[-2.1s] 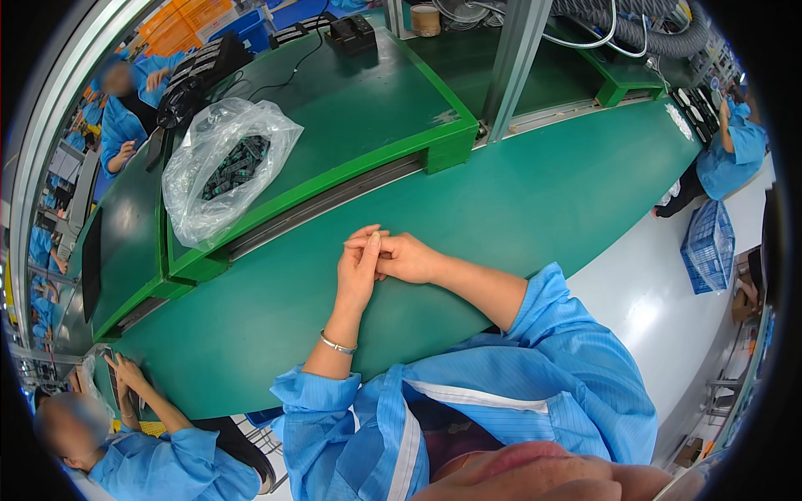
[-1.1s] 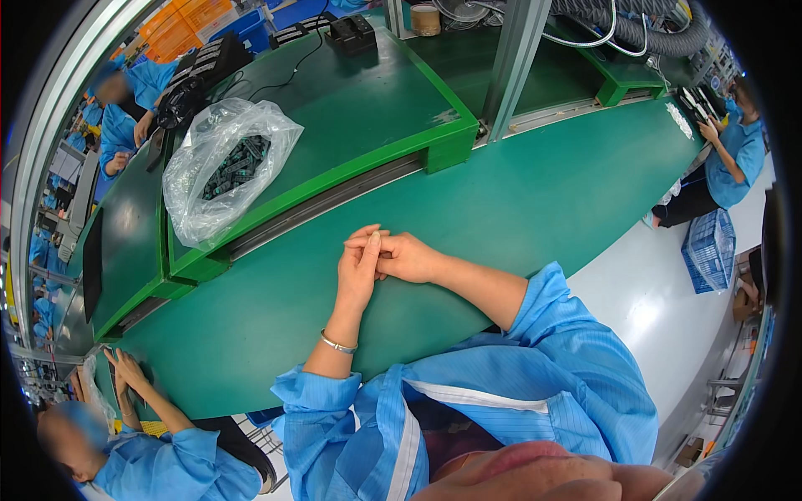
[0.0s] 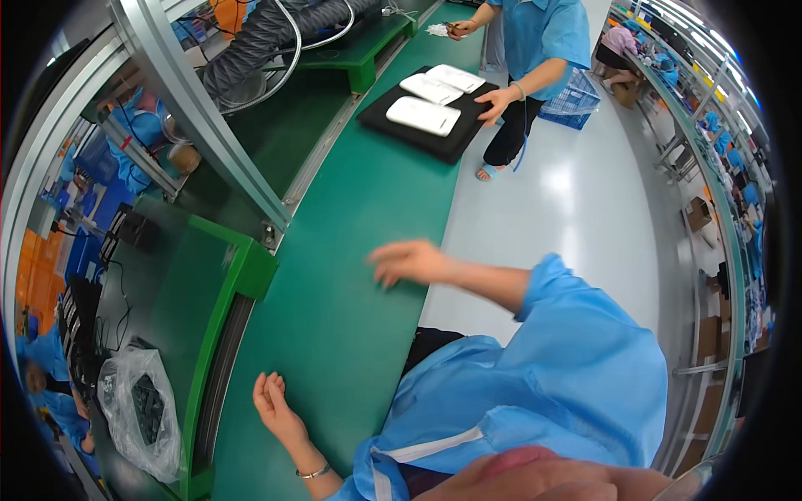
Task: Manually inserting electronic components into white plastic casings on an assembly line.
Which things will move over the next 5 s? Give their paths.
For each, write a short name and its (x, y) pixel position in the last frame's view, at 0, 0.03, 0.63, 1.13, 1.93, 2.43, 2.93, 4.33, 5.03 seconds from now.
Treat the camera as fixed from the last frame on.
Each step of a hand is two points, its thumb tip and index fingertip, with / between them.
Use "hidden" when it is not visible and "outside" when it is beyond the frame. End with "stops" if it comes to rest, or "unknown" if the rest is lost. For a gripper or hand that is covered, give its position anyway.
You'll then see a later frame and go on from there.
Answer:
black tray with three white casings: (426, 113) (426, 113) (418, 124) (424, 127) (442, 211) (435, 275) (450, 306) (453, 288) (451, 296)
left hand: (269, 387)/(263, 373) (270, 387)/(263, 374) (278, 384)/(268, 374) (284, 376)/(275, 367) (279, 376)/(269, 365) (301, 345)/(291, 330) (349, 396)/(330, 384) (426, 439)/(398, 439) (209, 380)/(188, 355)
right hand: (385, 268)/(369, 260) (406, 242)/(393, 234) (465, 146)/(464, 144) (473, 139)/(469, 141) (492, 187)/(476, 179) (476, 207)/(447, 207) (415, 223)/(396, 235) (476, 177)/(459, 175) (293, 321)/(276, 332)

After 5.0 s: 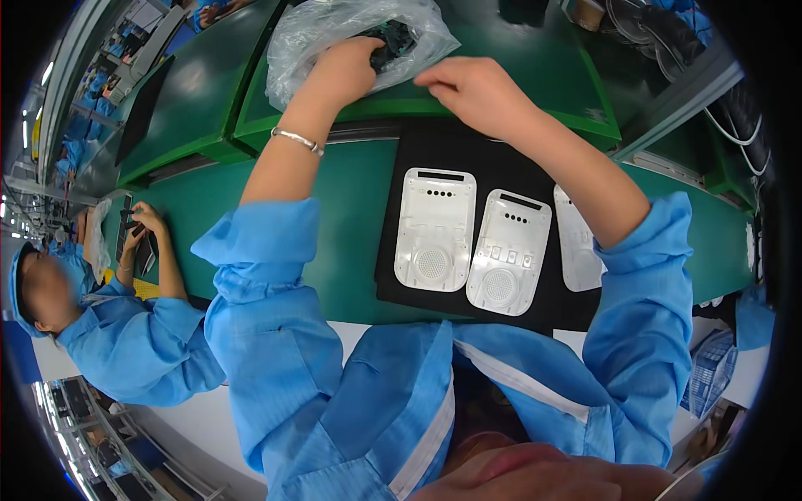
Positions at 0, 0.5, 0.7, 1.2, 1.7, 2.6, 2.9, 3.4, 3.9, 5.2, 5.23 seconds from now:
small dark green circuit strip: hidden hidden (386, 36) (537, 136) (572, 221) (578, 204) (585, 205) stops
small dark green circuit strip: hidden hidden hidden (389, 103) (502, 211) (514, 217) (519, 214) (513, 210) (511, 200) stops
small dark green circuit strip: hidden hidden hidden (384, 109) (487, 211) (499, 217) (509, 224) (457, 198) (446, 186) stops
left hand: (365, 60)/(374, 43) (370, 64)/(373, 52) (369, 51)/(369, 39) (388, 118)/(387, 94) (487, 229)/(490, 200) (502, 233)/(501, 200) (512, 239)/(509, 213) (451, 209)/(448, 194) (439, 189)/(440, 182) (449, 227)/(440, 186) (450, 228)/(441, 186)
right hand: (436, 88)/(423, 83) (391, 55)/(396, 50) (396, 45)/(401, 42) (556, 146)/(550, 134) (582, 221)/(578, 212) (582, 207)/(578, 196) (528, 227)/(522, 211) (526, 214)/(523, 206) (528, 207)/(523, 197) (522, 233)/(526, 198) (525, 233)/(530, 196)

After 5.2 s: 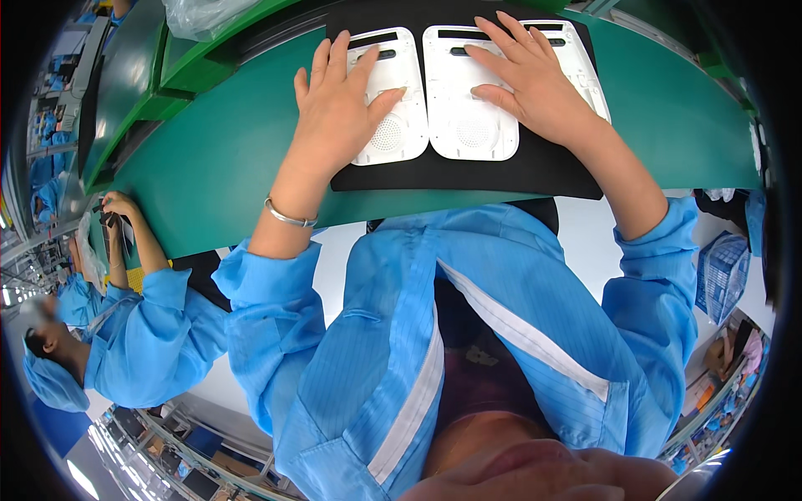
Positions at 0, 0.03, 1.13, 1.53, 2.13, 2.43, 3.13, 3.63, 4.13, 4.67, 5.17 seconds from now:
black tray with three white casings: (466, 100) (466, 100) (461, 96) (407, 117) (309, 120) (263, 125) stops
small dark green circuit strip: (555, 41) (555, 41) (544, 41) (504, 31) (317, 68) (331, 73) hidden hidden hidden hidden hidden
small dark green circuit strip: (464, 51) (464, 51) (460, 50) (394, 60) (268, 109) (285, 101) hidden hidden hidden hidden hidden
small dark green circuit strip: (381, 55) (381, 55) (371, 55) (297, 78) (224, 126) (229, 118) (245, 96) hidden hidden hidden hidden
small dark green circuit strip: hidden hidden hidden hidden hidden hidden outside (584, 45) (575, 39) (595, 41) (595, 41)
small dark green circuit strip: hidden hidden hidden hidden hidden hidden hidden outside (473, 12) (516, 38) (534, 44)
small dark green circuit strip: hidden hidden hidden hidden hidden hidden hidden outside outside (524, 32) (486, 31)
left hand: (397, 95)/(376, 55) (397, 95)/(376, 54) (324, 124)/(311, 97) (266, 160)/(251, 130) (201, 176)/(191, 169) (277, 87)/(272, 69) outside outside (476, 1)/outside (527, 46)/(522, 23) (487, 38)/(482, 30)
right hand: (487, 86)/(482, 48) (490, 85)/(485, 45) (607, 96)/(601, 83) (587, 106)/(572, 85) (409, 112)/(389, 88) outside outside (586, 49)/(582, 42) (580, 49)/(574, 41) (533, 50)/(522, 27) (550, 44)/(535, 38)

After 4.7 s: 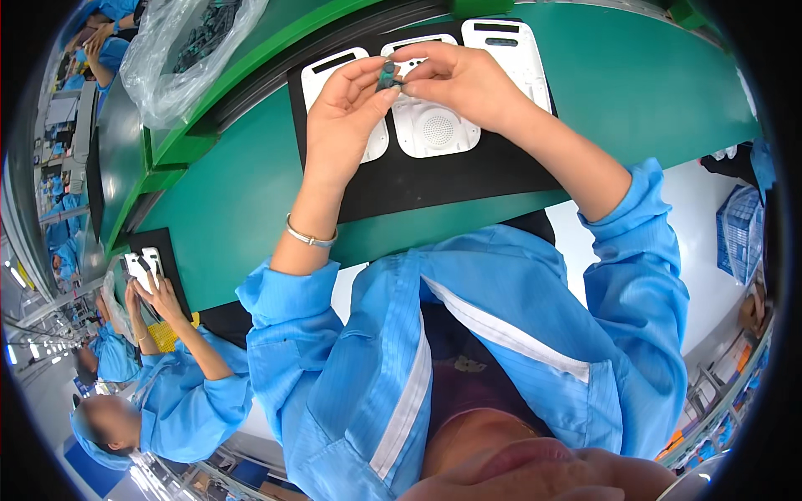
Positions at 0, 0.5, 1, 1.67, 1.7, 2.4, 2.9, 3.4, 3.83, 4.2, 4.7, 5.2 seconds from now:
small dark green circuit strip: (393, 79) (422, 75) (413, 84) (440, 65) (442, 66) (435, 61) (423, 64) (408, 60) (408, 60) (408, 60) (399, 58) (400, 67)
small dark green circuit strip: (386, 75) (350, 87) (336, 95) (340, 79) (340, 78) (348, 73) (348, 75) (334, 81) (334, 81) (329, 82) (322, 84) (316, 95)
left hand: (393, 92)/(384, 62) (353, 96)/(348, 88) (338, 103)/(332, 86) (334, 83)/(336, 72) (332, 83)/(334, 73) (337, 81)/(342, 72) (330, 89)/(340, 76) (347, 105)/(327, 73) (365, 111)/(332, 77) (412, 96)/(392, 53) (293, 143)/(275, 120) (269, 199)/(251, 185)
right hand: (413, 89)/(397, 61) (433, 71)/(420, 67) (438, 65)/(430, 52) (452, 59)/(445, 50) (457, 60)/(451, 51) (457, 60)/(441, 50) (449, 73)/(436, 65) (437, 87)/(431, 55) (441, 84)/(436, 42) (509, 64)/(506, 32) (541, 72)/(537, 58) (544, 83)/(521, 63)

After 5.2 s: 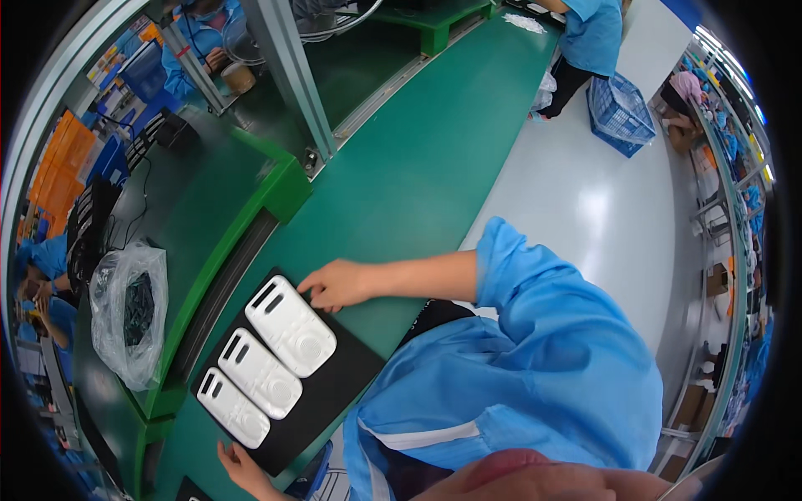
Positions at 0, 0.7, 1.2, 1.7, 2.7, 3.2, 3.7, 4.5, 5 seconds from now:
black tray with three white casings: (282, 369) (295, 356) (257, 374) (252, 368) (202, 424) stops
small dark green circuit strip: (273, 303) (275, 304) hidden hidden (218, 359) (218, 359) (218, 359) hidden hidden
small dark green circuit strip: (242, 354) (248, 352) hidden hidden (205, 394) (205, 394) (205, 394) hidden hidden
small dark green circuit strip: (217, 390) (227, 386) hidden hidden (194, 417) (194, 417) (194, 417) hidden hidden
left hand: (234, 446)/(221, 442) (316, 328)/(303, 304) (274, 362)/(256, 345) (273, 367)/(254, 357) (323, 226)/(327, 217) (317, 234)/(321, 226) (316, 239)/(308, 228) stops
right hand: (315, 304)/(301, 292) (342, 270)/(325, 267) (339, 284)/(328, 283) (343, 281)/(333, 281) (335, 251)/(312, 234) (330, 258)/(306, 243) (328, 257)/(307, 238) (326, 257)/(311, 247) (324, 261)/(305, 244)

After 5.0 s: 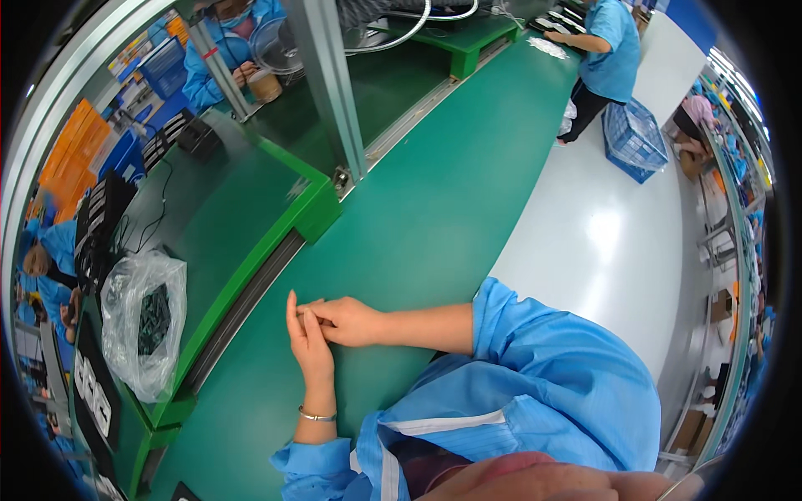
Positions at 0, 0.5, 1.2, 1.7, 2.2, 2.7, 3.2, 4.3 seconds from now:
left hand: (308, 313)/(294, 294) (302, 313)/(286, 296) (297, 317)/(297, 313) (280, 314)/(282, 301) (270, 324)/(278, 318) (274, 324)/(282, 314) (277, 318)/(288, 306) (294, 320)/(292, 306)
right hand: (317, 331)/(297, 311) (317, 331)/(295, 312) (330, 331)/(304, 319) (325, 321)/(292, 314) (323, 338)/(287, 324) (318, 336)/(287, 321) (323, 333)/(290, 317) (538, 143)/(542, 146)

